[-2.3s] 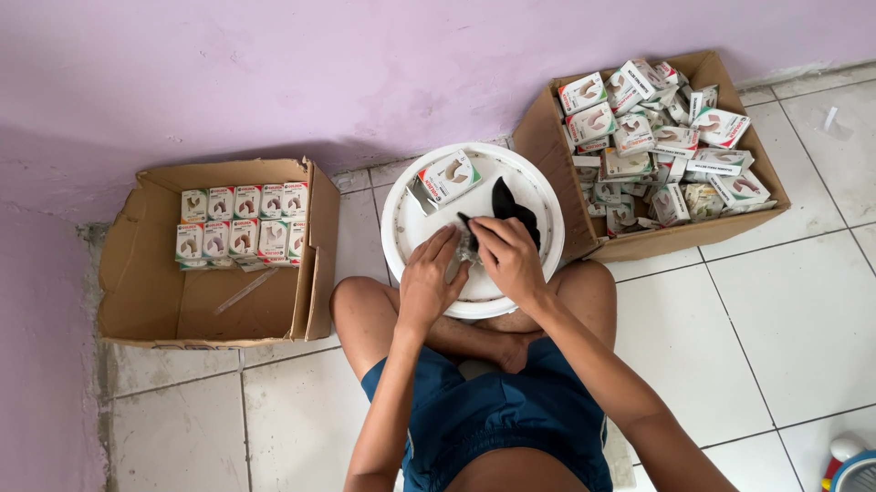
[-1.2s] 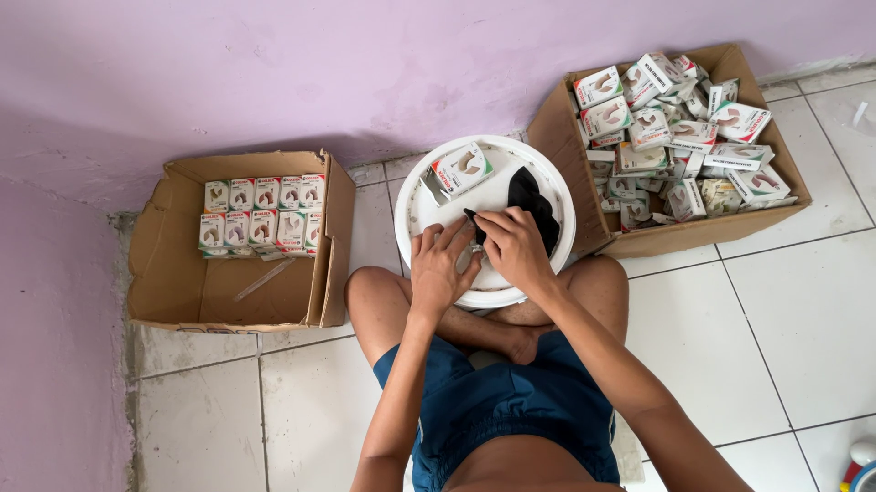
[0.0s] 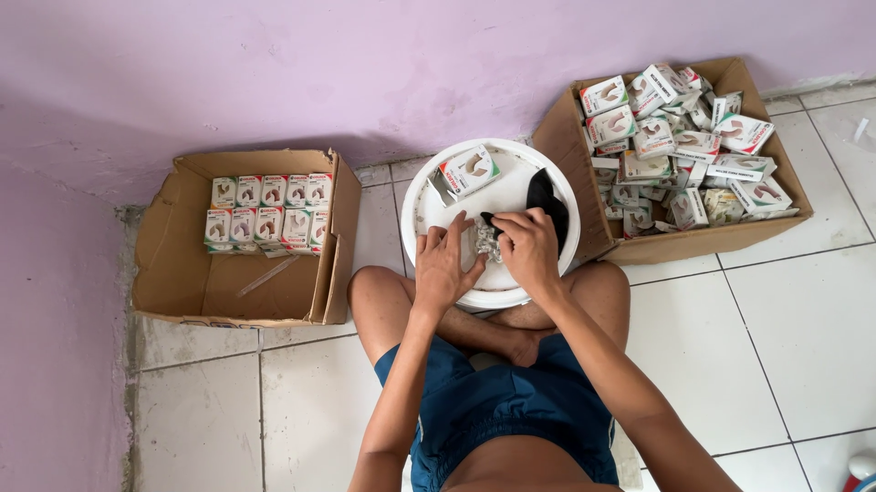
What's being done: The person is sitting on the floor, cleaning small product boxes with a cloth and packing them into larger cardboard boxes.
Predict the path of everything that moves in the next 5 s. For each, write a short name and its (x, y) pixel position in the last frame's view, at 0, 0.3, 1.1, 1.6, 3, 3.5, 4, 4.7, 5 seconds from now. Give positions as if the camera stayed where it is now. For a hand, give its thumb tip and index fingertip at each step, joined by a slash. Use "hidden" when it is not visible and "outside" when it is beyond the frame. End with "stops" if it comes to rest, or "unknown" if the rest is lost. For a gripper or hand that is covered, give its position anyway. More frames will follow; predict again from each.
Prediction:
right hand: (506, 230)/(491, 221) (497, 237)/(475, 229) (499, 235)/(480, 228) (506, 231)/(490, 223) (502, 232)/(485, 225) (501, 233)/(484, 227) (501, 234)/(485, 229) (501, 234)/(490, 229) (499, 252)/(498, 254)

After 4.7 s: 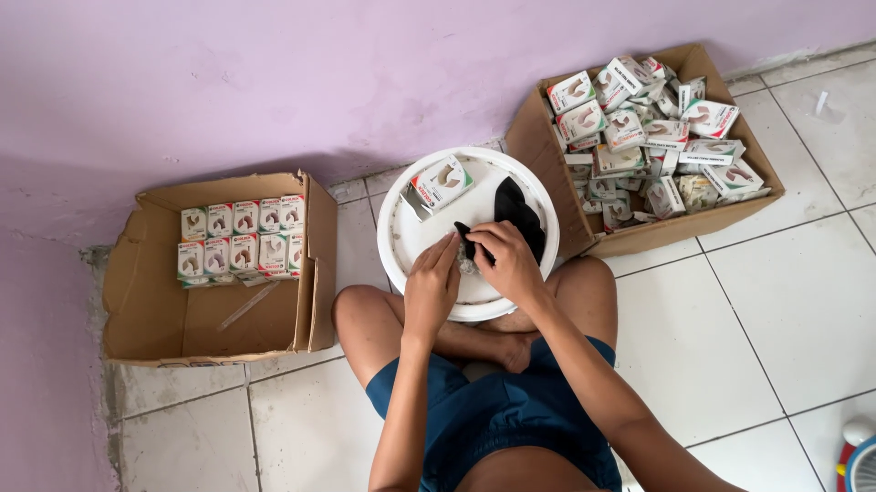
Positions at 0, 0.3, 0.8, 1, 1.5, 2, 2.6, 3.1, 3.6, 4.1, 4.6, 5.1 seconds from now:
black cloth: (515, 212) (508, 216) (518, 212) (513, 212) (520, 219) (524, 233) (528, 216) (523, 217) (523, 220) (524, 217) (523, 210) (522, 206)
clear packet of white clips: (465, 256) (467, 243) (467, 252) (462, 258) (473, 246) (487, 247) (476, 233) stops
left hand: (451, 260)/(460, 239) (462, 264)/(461, 250) (470, 267)/(463, 254) (474, 274)/(460, 253) (478, 283)/(458, 227) (478, 285)/(468, 223) (474, 268)/(460, 211) (470, 257)/(452, 206) (463, 252)/(443, 197) (460, 242)/(433, 199) stops
right hand: (479, 242)/(467, 238) (478, 260)/(477, 263) (479, 239)/(470, 234) (467, 241)/(457, 236) (482, 273)/(460, 251) (495, 286)/(469, 268) (473, 287)/(477, 240) (469, 276)/(466, 233) (462, 277)/(461, 240) (463, 269)/(468, 230) (466, 261)/(475, 219) (462, 257)/(462, 223)

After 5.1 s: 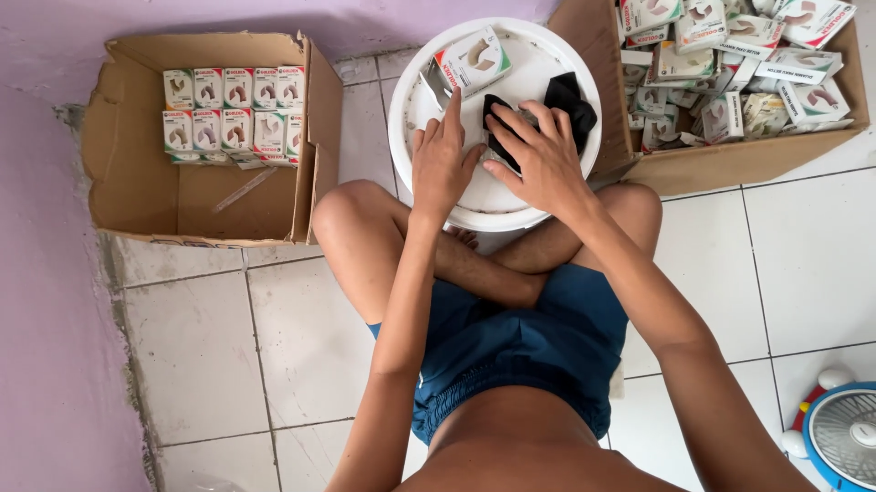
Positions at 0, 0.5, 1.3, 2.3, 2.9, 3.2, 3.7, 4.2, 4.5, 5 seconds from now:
clear packet of white clips: (501, 134) (501, 134) (501, 134) (511, 119) (497, 129) (499, 127) (499, 128) (501, 131) (490, 127) (504, 122)
left hand: (477, 147)/(457, 91) (480, 149)/(457, 89) (480, 152)/(457, 90) (489, 161)/(505, 132) (496, 154)/(498, 126) (497, 155)/(499, 125) (497, 155)/(500, 125) (484, 156)/(501, 118) (464, 143)/(478, 116) (490, 151)/(489, 115)
right hand: (484, 161)/(490, 120) (484, 154)/(486, 132) (481, 156)/(486, 136) (523, 166)/(516, 153) (522, 120)/(507, 97) (540, 129)/(519, 116) (535, 145)/(516, 122) (541, 126)/(518, 103) (542, 139)/(521, 124) (548, 131)/(527, 113)

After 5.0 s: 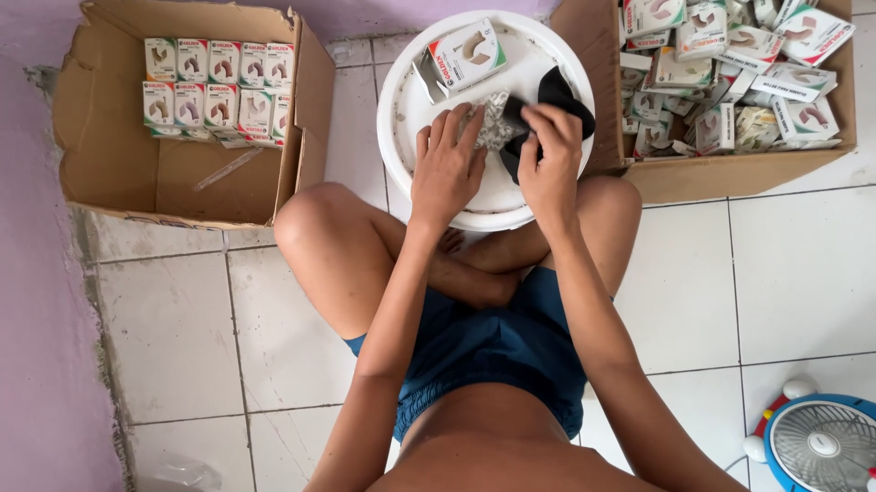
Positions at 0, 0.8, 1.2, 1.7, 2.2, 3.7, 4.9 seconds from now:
black cloth: (556, 101) (558, 106) (560, 101) (550, 116) (547, 116) (564, 100) (538, 121)
clear packet of white clips: (495, 122) (481, 123) (490, 118) (493, 110) (493, 110) (490, 108) (485, 147)
left hand: (480, 150)/(481, 113) (461, 149)/(481, 108) (479, 145)/(487, 109) (483, 146)/(489, 107) (482, 143)/(488, 105) (492, 154)/(498, 144) (476, 132)/(475, 125)
right hand: (539, 134)/(519, 115) (520, 142)/(500, 118) (534, 131)/(522, 97) (528, 151)/(500, 143) (514, 164)/(491, 151) (545, 128)/(540, 92) (524, 135)/(514, 106)

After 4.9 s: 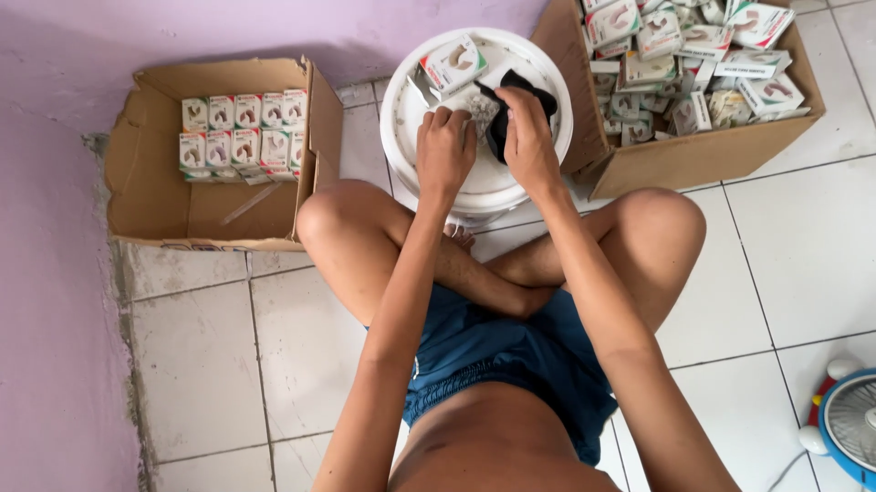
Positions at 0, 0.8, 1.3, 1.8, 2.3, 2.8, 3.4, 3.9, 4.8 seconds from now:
black cloth: (520, 96) (532, 89) (533, 92) (528, 78) (525, 80) (527, 76) (534, 76) (516, 79) (523, 89)
clear packet of white clips: (474, 109) (488, 107) (471, 115) (475, 77) stops
left hand: (469, 122)/(468, 117) (475, 120)/(468, 116) (466, 138)/(471, 136) (461, 138)/(461, 134) (457, 142)/(452, 128) (460, 143)/(452, 124) (461, 145)/(452, 123) (459, 142)/(451, 126) (454, 143)/(451, 118)
right hand: (509, 109)/(497, 86) (515, 100)/(507, 81) (500, 119)/(474, 104) (488, 138)/(472, 118) (480, 144)/(467, 123) (491, 125)/(478, 102) (519, 108)/(502, 89) (492, 127)/(472, 114) (496, 131)/(471, 119)

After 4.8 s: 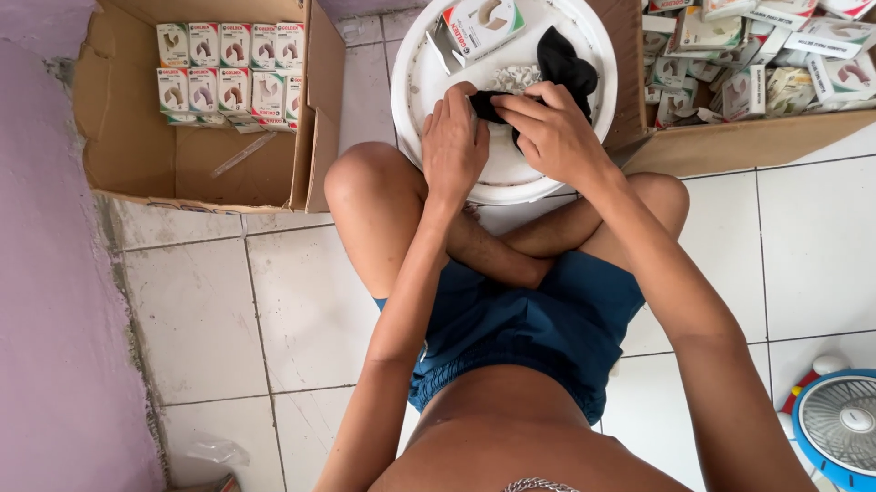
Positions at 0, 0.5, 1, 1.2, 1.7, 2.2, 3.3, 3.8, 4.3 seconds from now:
black cloth: (561, 71) (565, 74) (564, 67) (562, 66) (580, 53) (581, 53) (572, 56) (578, 57) (572, 70)
clear packet of white clips: (513, 85) (513, 85) (513, 85) (513, 85) (513, 85) (518, 96) (517, 106) (517, 113) (516, 103)
left hand: (473, 125)/(471, 96) (476, 125)/(469, 97) (479, 126)/(472, 97) (480, 127)/(471, 97) (478, 121)/(479, 94) (474, 131)/(503, 86) (482, 125)/(513, 85) stops
right hand: (523, 118)/(496, 102) (515, 120)/(498, 126) (517, 121)/(493, 115) (518, 122)/(491, 118) (516, 93)/(534, 49) (554, 97)/(555, 62) (552, 105)/(536, 72) (567, 97)/(546, 75) (567, 102)/(540, 112)

